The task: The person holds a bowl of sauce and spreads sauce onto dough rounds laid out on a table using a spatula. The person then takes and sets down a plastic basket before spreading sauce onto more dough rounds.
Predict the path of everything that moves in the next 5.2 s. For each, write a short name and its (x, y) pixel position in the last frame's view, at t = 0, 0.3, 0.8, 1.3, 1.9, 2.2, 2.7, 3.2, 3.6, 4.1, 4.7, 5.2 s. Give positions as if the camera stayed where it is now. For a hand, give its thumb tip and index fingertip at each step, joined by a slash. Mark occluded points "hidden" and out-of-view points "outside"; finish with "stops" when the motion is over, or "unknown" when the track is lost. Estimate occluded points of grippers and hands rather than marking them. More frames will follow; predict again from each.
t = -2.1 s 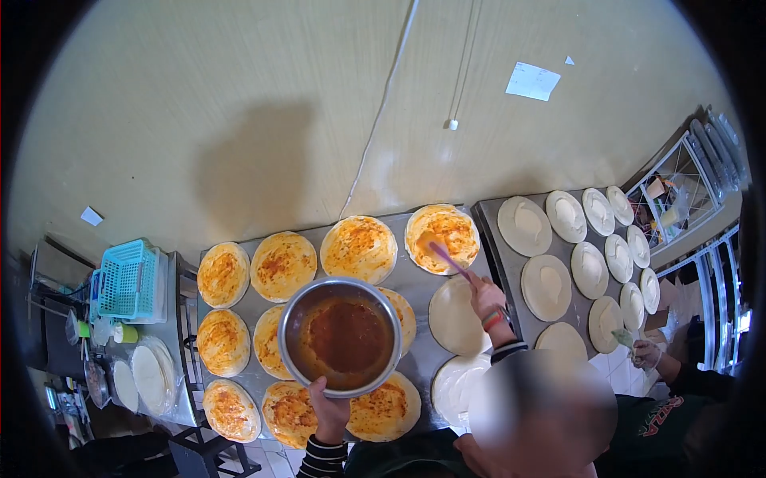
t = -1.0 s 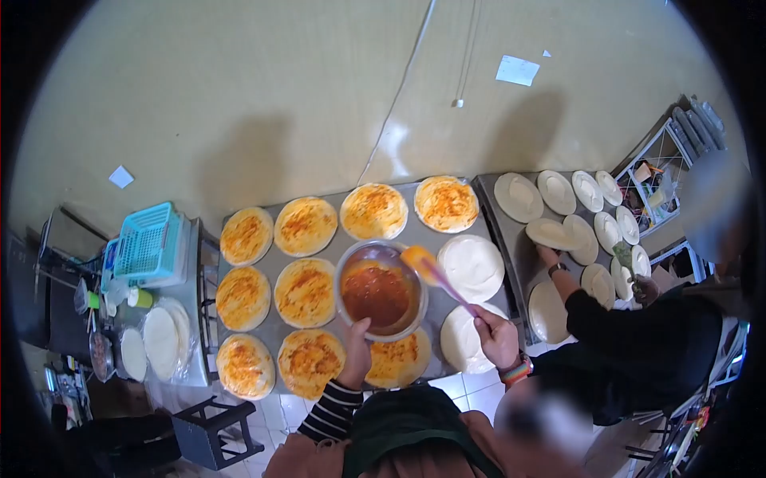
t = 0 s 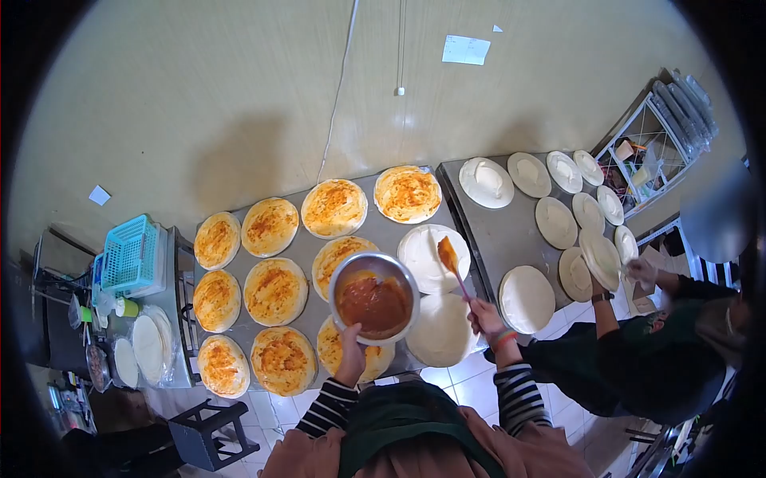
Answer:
steel bowl of sauce: (373, 299) (342, 314) (336, 309) (332, 306) (331, 304) (338, 301) (345, 298) (347, 296) (345, 298) (337, 299) stops
pink-handled spatula: (460, 281) (431, 294) (446, 258) (428, 261) (448, 291) (443, 295) (465, 277) (476, 270) (453, 260) (470, 311) (446, 299) (445, 255)
left hand: (357, 324)/(361, 315) (330, 345)/(332, 334) (321, 344)/(323, 330) (316, 342)/(318, 326) (316, 341)/(317, 323) (320, 338)/(322, 320) (326, 335)/(328, 316) stops
right hand: (471, 303)/(464, 300) (449, 311)/(447, 300) (455, 284)/(454, 275) (449, 281)/(447, 275) (469, 309)/(466, 301) (467, 311)/(464, 305) (478, 306)/(474, 294) (486, 296)/(484, 285) (474, 285)/(472, 269) (485, 330)/(484, 323) (469, 320)/(467, 309) (464, 275)/(460, 264)

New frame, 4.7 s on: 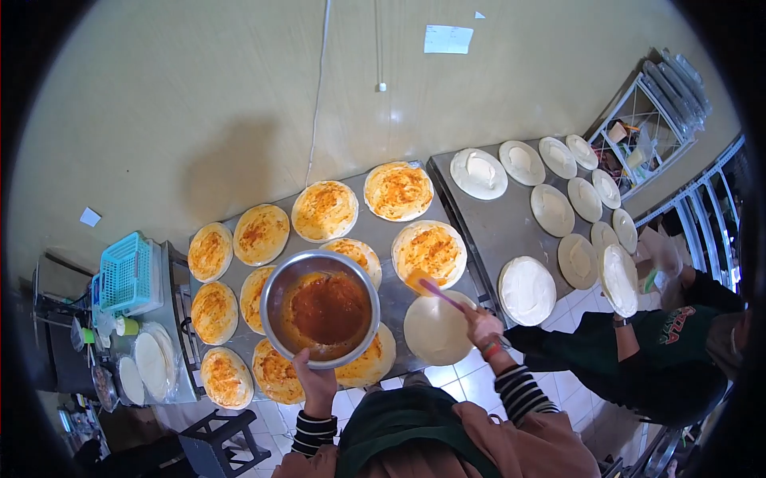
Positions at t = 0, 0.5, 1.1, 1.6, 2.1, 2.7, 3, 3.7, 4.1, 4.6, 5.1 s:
steel bowl of sauce: (321, 308) (327, 310) (340, 302) (346, 304) (351, 305) (393, 322) (408, 334) (329, 338) (325, 336) (315, 336) (318, 337)
pink-handled spatula: (444, 296) (440, 251) (485, 287) (452, 262) (486, 263) (414, 345) (436, 374) (463, 347) (459, 333) (452, 352) (426, 367)
left hand: (304, 351)/(305, 330) (312, 352)/(312, 331) (323, 344)/(324, 323) unknown
right hand: (469, 317)/(466, 306) (460, 270)/(456, 259) (507, 313)/(502, 303) (477, 278)/(472, 266) (493, 287)/(494, 276) (436, 373)/(437, 362) (453, 395)/(436, 402) (460, 380)/(464, 367) (459, 365)/(461, 353) (459, 380)/(461, 369) (443, 391)/(444, 380)

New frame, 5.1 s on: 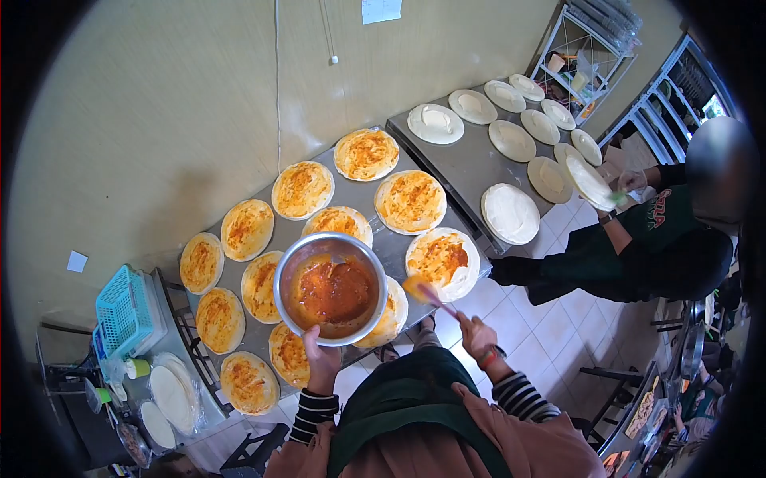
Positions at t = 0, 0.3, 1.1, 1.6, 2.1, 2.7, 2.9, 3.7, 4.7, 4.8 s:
steel bowl of sauce: (330, 289) (339, 287) (346, 292) (349, 289) (341, 291) (346, 287) (353, 283) (365, 292) (339, 297) (332, 300)
pink-handled spatula: (439, 302) (475, 274) (485, 286) (456, 299) (484, 255) (483, 322) (481, 302) (468, 327) (444, 271) (443, 289)
left hand: (314, 326)/(319, 307) (322, 325)/(326, 305) (326, 331)/(325, 306) (329, 330)/(328, 305) (323, 332)/(324, 307) (328, 325)/(330, 302) (332, 322)/(334, 301) (345, 323)/(349, 306) (326, 328)/(329, 314) (318, 332)/(321, 317)
right hand: (463, 321)/(461, 310) (485, 304)/(484, 294) (496, 320)/(496, 306) (482, 324)/(478, 308) (489, 284)/(487, 270) (497, 346)/(496, 335) (489, 339)/(490, 328) (491, 357)/(489, 338) (467, 291)/(464, 282) (470, 305)/(465, 295)

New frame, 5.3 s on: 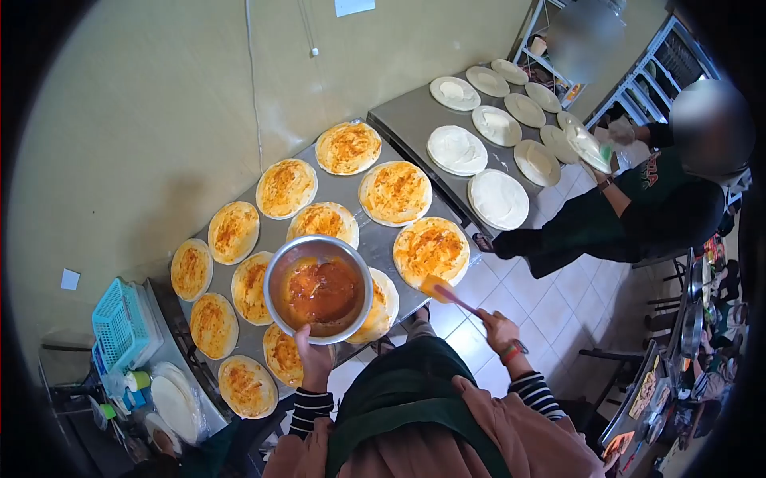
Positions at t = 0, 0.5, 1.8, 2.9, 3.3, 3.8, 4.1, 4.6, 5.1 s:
steel bowl of sauce: (318, 289) (327, 282) (268, 326) (256, 322) (255, 333) (278, 315) (354, 264) (465, 204) (449, 218)
pink-handled spatula: (458, 302) (492, 284) (376, 250) (365, 263) (325, 246) (352, 257) (400, 256) (503, 226) (518, 202)
left hand: (305, 325)/(307, 307) (309, 321)/(311, 300) (266, 365)/(265, 350) (257, 361)/(255, 346) (258, 371)/(257, 356) (280, 351)/(277, 340) (347, 298)/(322, 279) (459, 230)/(427, 211) (445, 243)/(436, 238)
right hand: (485, 322)/(479, 311) (497, 317)/(496, 305) (398, 267)/(396, 256) (388, 282)/(383, 272) (351, 265)/(345, 253) (380, 279)/(373, 270) (446, 271)/(438, 264) (526, 234)/(521, 248) (536, 224)/(531, 220)

